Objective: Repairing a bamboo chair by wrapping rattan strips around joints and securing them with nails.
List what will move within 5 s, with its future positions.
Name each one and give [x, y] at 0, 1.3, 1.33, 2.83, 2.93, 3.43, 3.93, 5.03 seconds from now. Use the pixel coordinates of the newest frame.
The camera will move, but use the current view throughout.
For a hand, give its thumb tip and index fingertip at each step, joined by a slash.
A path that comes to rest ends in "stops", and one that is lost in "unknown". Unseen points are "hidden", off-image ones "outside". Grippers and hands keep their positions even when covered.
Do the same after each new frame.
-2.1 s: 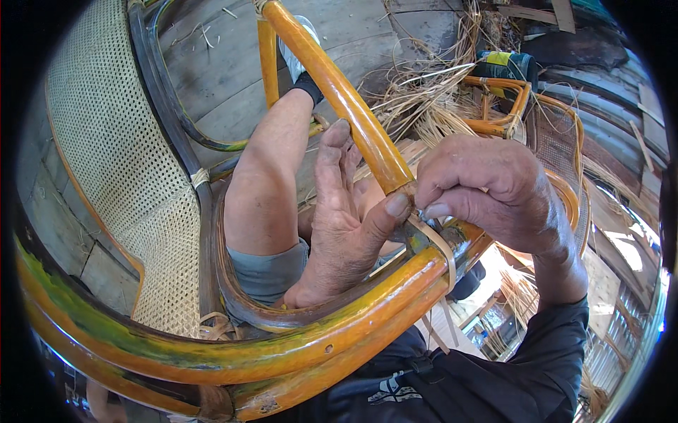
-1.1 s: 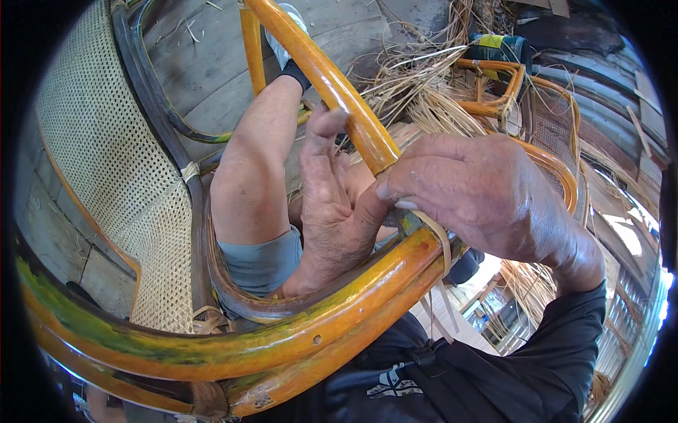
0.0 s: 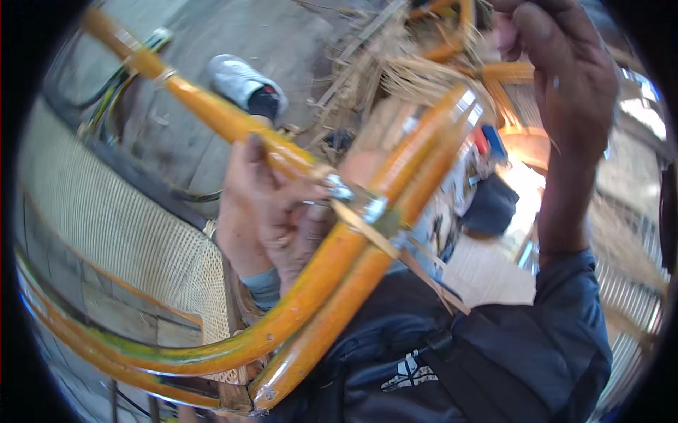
bamboo chair with woven cane panel: [207, 243] [155, 224] [149, 227] [187, 273] [186, 279] [192, 268] [190, 271] [198, 270]
black hammer: hidden [472, 205] [485, 196] [408, 125] [402, 158] [439, 137] [416, 134] [435, 127]
flat rattan strip: [373, 235] [322, 230] [321, 230] [379, 229] [371, 231] [392, 216] [386, 219] [394, 204]
small metal nail: [315, 202] [267, 194] [269, 196] [323, 194] [315, 199] [339, 185] [333, 189] hidden
left hand: [318, 203]/[311, 197] [293, 186]/[293, 180] [291, 189]/[291, 184] [330, 202]/[329, 192] [320, 202]/[316, 192] [329, 201]/[325, 188] [323, 206]/[319, 192] [309, 193]/[302, 175]
right hand: [502, 38]/[482, 18] [461, 233]/[460, 235] [475, 227]/[473, 226] [548, 184]/[508, 134] [534, 183]/[490, 134] [542, 191]/[498, 128] [523, 193]/[489, 125] [531, 191]/[497, 131]

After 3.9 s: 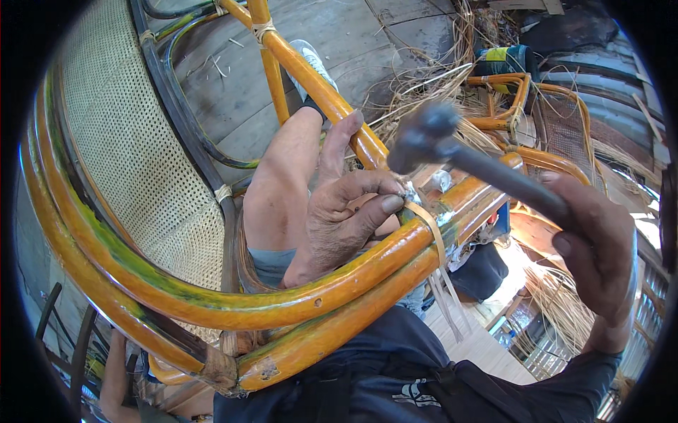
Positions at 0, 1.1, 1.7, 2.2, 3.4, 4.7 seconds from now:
black hammer: [496, 174] [445, 196] [422, 229] [448, 206] [507, 152] [501, 128]
left hand: [388, 205]/[391, 192] [376, 190]/[374, 173] [328, 95]/[359, 112] [326, 95]/[357, 111] [358, 178]/[378, 149] [377, 170]/[384, 149]
right hand: [549, 239]/[547, 184] [553, 242]/[543, 193] [540, 249]/[527, 200] [557, 252]/[559, 189] [541, 244]/[531, 191] [546, 246]/[549, 186]

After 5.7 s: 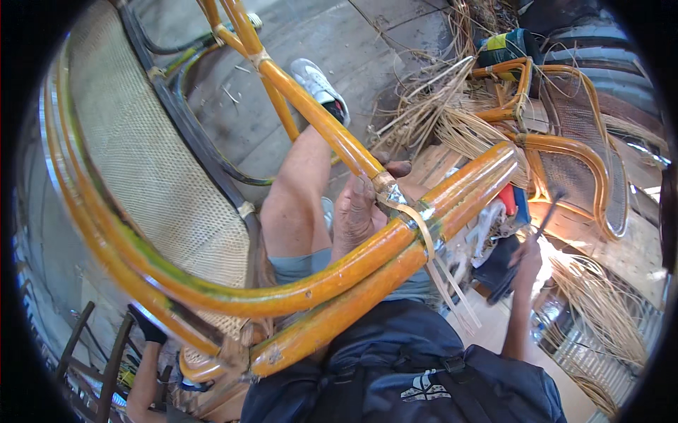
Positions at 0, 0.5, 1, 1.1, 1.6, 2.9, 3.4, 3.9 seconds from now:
bamboo chair with woven cane panel: [238, 217] [98, 96] [82, 105] [78, 110] [93, 107] [160, 131] [185, 128] [376, 142]
black hammer: [540, 231] [454, 275] [454, 275] [454, 275] [454, 275] [447, 273] [442, 268] [450, 271]
flat rattan strip: [426, 235] [425, 253] stops
left hand: [353, 188]/[378, 161] [354, 182]/[365, 154] [363, 172]/[371, 150] [368, 175]/[375, 150] [346, 178]/[365, 150] [390, 264]/[388, 218] [389, 275]/[395, 212] [367, 263]/[376, 210]
right hand: [531, 236]/[523, 247] [431, 263]/[433, 256] [425, 254]/[428, 247] [425, 250]/[428, 244] [420, 226]/[423, 220] [424, 285]/[429, 284] [421, 286]/[427, 283] [416, 288]/[423, 288]

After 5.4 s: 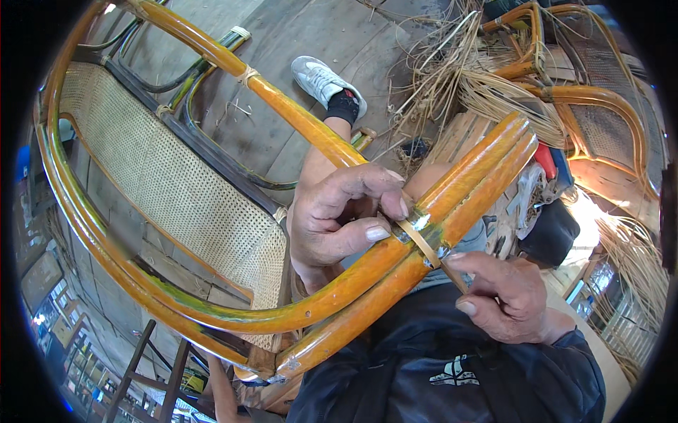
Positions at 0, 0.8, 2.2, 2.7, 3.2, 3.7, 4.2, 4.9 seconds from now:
bamboo chair with woven cane panel: [217, 185] [219, 186] [235, 176] [230, 204] [227, 160] [202, 158] [224, 199] [229, 195]
yellow-handled pliers: [498, 251] [498, 251] [498, 251] [498, 251] [498, 251] [499, 254] [483, 240] [398, 173]
flat rattan strip: [426, 250] [417, 247] [416, 240] [420, 249] [337, 238] [365, 246] [405, 251] [404, 259]
left hand: [374, 235]/[387, 173] [386, 233]/[394, 182] [409, 167]/[393, 146] [216, 342]/[206, 330] [325, 189]/[312, 174] [325, 195]/[307, 176] [367, 206]/[340, 184] [360, 209]/[339, 194]
right hand: [458, 307]/[453, 260] [440, 311]/[428, 242] [436, 313]/[421, 249] [437, 312]/[425, 255] [526, 231]/[527, 228] [493, 256]/[498, 254] [487, 183]/[479, 161] [412, 149]/[391, 138]

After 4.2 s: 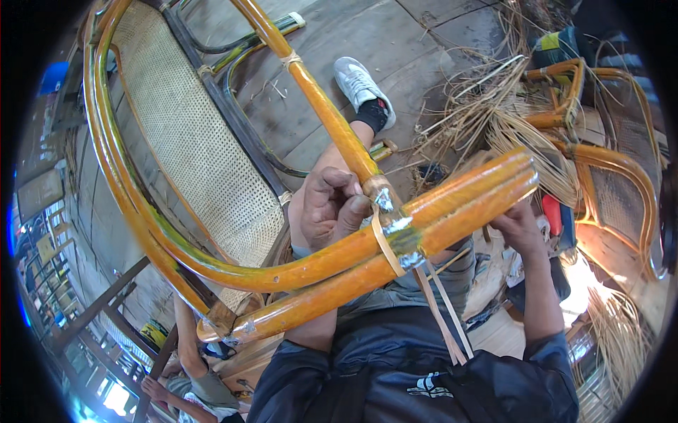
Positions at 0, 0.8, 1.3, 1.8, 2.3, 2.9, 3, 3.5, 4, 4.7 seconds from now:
bamboo chair with woven cane panel: [238, 159] [243, 157] [240, 157] [229, 165] [237, 194] [216, 183] [206, 184] [202, 181] [197, 402] [155, 286]
black hammer: [479, 277] [479, 277] [479, 277] [479, 277] [475, 278] [589, 275] [532, 273] [574, 195] hidden hidden
yellow-handled pliers: [472, 273] [401, 179] [458, 136] [482, 241] [486, 298] stops
flat rattan strip: [388, 252] [385, 261] [389, 258] [422, 292] stops
left hand: [365, 200]/[345, 173] [358, 201]/[342, 182] [356, 202]/[343, 188] [342, 215]/[332, 182] [388, 275]/[358, 220] [350, 277]/[316, 229] [346, 269]/[318, 228] [353, 273]/[325, 231] outside [334, 319]/[289, 299]
right hand: [489, 218]/[487, 195] [423, 163]/[405, 146] [446, 144]/[442, 148] [487, 275]/[496, 272] [463, 284]/[466, 278] [561, 263]/[556, 239] [546, 254]/[539, 217] [568, 232]/[564, 173] [429, 275]/[437, 267] [403, 232]/[407, 224]

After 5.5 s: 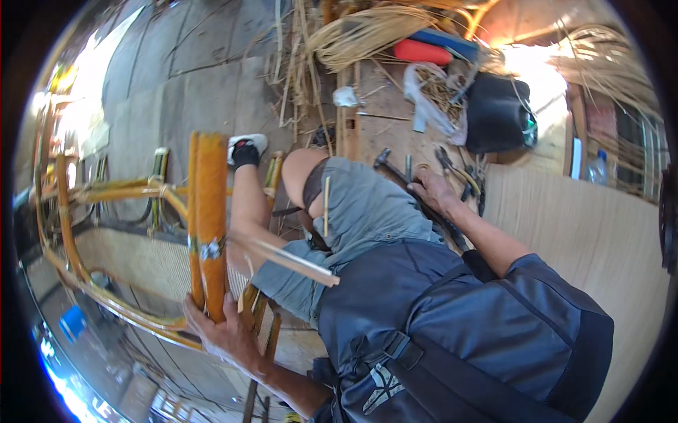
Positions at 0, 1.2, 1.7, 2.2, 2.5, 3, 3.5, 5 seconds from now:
yellow-handled pliers: [453, 171] [453, 171] [453, 171] [446, 165] [446, 172] [442, 194] [425, 177] [350, 143]
small metal nail: hidden hidden hidden [385, 164] [383, 166] [377, 155] [374, 155] hidden
left hand: [228, 297]/[190, 292] [304, 278]/[293, 265] [379, 194]/[378, 182] [391, 168]/[393, 171] [384, 168]/[385, 167] [377, 163]/[377, 159] [375, 163]/[374, 156] [318, 140]/[313, 135]
right hand: [414, 184]/[419, 181] [406, 147]/[408, 144] [404, 169]/[407, 162] [440, 173]/[448, 159] [444, 183]/[453, 173] [449, 192]/[434, 190] [424, 199]/[422, 189] [356, 165]/[346, 148]

